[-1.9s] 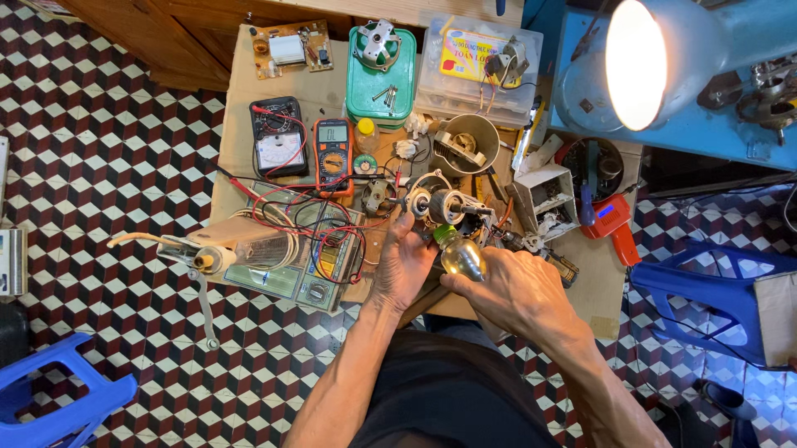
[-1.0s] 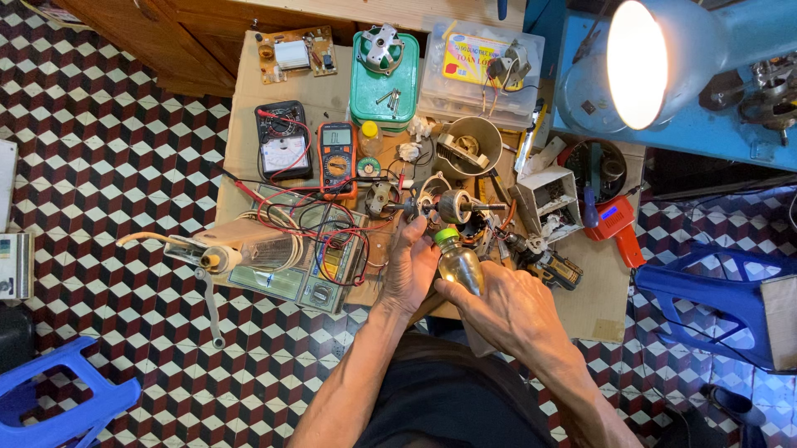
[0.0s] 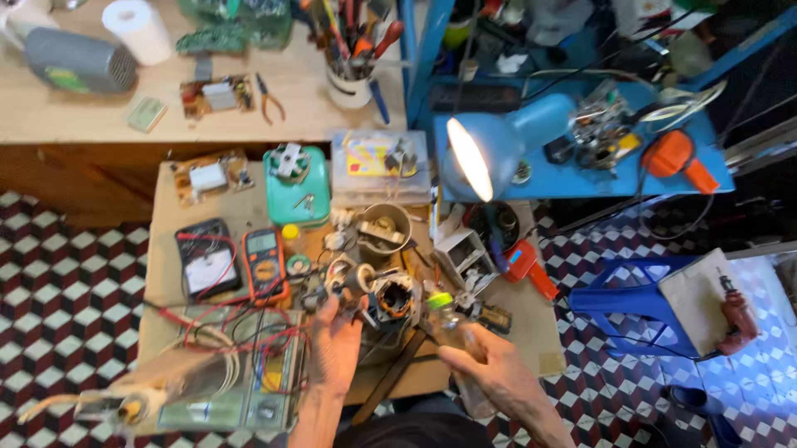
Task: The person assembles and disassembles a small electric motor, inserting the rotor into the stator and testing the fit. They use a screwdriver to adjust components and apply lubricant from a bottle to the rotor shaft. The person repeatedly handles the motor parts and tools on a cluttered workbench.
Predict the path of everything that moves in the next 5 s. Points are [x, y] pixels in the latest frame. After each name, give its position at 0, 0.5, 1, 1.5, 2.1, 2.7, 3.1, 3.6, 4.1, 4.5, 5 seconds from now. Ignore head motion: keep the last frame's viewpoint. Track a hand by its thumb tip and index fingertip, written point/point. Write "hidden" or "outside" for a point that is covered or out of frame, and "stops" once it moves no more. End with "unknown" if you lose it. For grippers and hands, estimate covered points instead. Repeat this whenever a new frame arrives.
clear oil bottle with green cap: [457, 346] [583, 161] [556, 170] stops
motor rotor with shaft and end bracket: [349, 281] [359, 280] [339, 298] [322, 363] [296, 373] [263, 393] [249, 417] [248, 403] [270, 394] [272, 394] [274, 387]
round metal motor end bracket: [309, 291] [309, 291] [309, 291] [309, 291] [309, 291] [309, 291] [300, 301] [311, 285] [366, 366] stops
left hand: [330, 299]/[339, 290] [343, 301]/[340, 284] [340, 318]/[333, 295] [305, 384]/[305, 349] [264, 372]/[309, 354] [227, 396]/[276, 373] [214, 412]/[261, 391] [214, 399]/[255, 382] [236, 384]/[276, 371] [238, 386]/[280, 374] [237, 377]/[280, 367]
right hand: [449, 345]/[454, 336] [564, 163]/[592, 156] [476, 287]/[481, 259] [332, 386]/[338, 347] [344, 397]/[353, 356] [303, 338]/[305, 302] [302, 319]/[301, 278] [311, 299]/[318, 271] [388, 347]/[349, 349] [384, 355]/[343, 362] [392, 353]/[348, 356]

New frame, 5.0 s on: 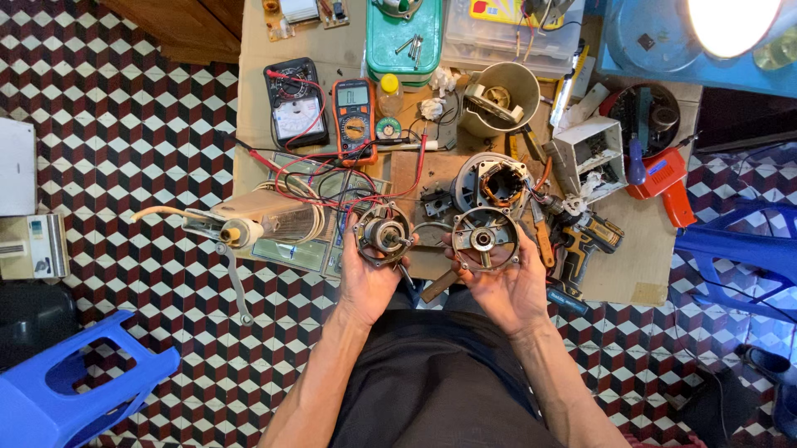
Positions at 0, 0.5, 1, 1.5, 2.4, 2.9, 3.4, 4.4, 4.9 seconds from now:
motor rotor with shaft and end bracket: [384, 234] [398, 227] [404, 220] [393, 217] [389, 211] [401, 209] [419, 223] [391, 252] [397, 265]
round metal motor end bracket: [484, 239] [504, 236] [500, 235] [571, 235] [521, 227] stops
off-white motor cable: [433, 225] [433, 225] [433, 225] [433, 225] [433, 225] [433, 225] [433, 225] [433, 225] [493, 260]
left hand: [349, 216]/[391, 216] [367, 206]/[403, 203] [371, 200]/[405, 200] [358, 200]/[389, 200] [351, 195]/[386, 194] [365, 188]/[404, 192] [388, 195]/[424, 204] [357, 248]/[387, 230] [360, 262]/[399, 244]
right hand: [519, 225]/[467, 219] [551, 237]/[506, 216] [535, 240]/[508, 215] [563, 245]/[609, 225] [586, 203]/[583, 193] [564, 166]/[561, 162] [545, 130]/[542, 132] [481, 249]/[477, 246] [495, 256]/[484, 270]

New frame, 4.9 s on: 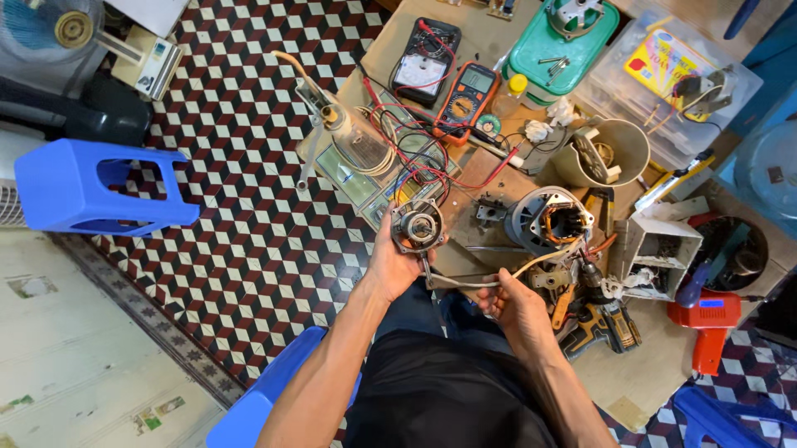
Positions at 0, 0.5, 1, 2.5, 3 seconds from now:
motor rotor with shaft and end bracket: [418, 227] [408, 244] [302, 250] [448, 255] [465, 236]
off-white motor cable: [501, 280] [492, 287] [471, 315] [485, 292] [525, 266]
left hand: [390, 204]/[431, 210] [381, 222]/[414, 227] [264, 227]/[318, 229] [435, 239]/[449, 230] [483, 246]/[464, 226]
right hand: [505, 274]/[488, 282] [490, 273]/[474, 275] [457, 294]/[456, 305] [459, 263]/[461, 262] [497, 241]/[499, 231]

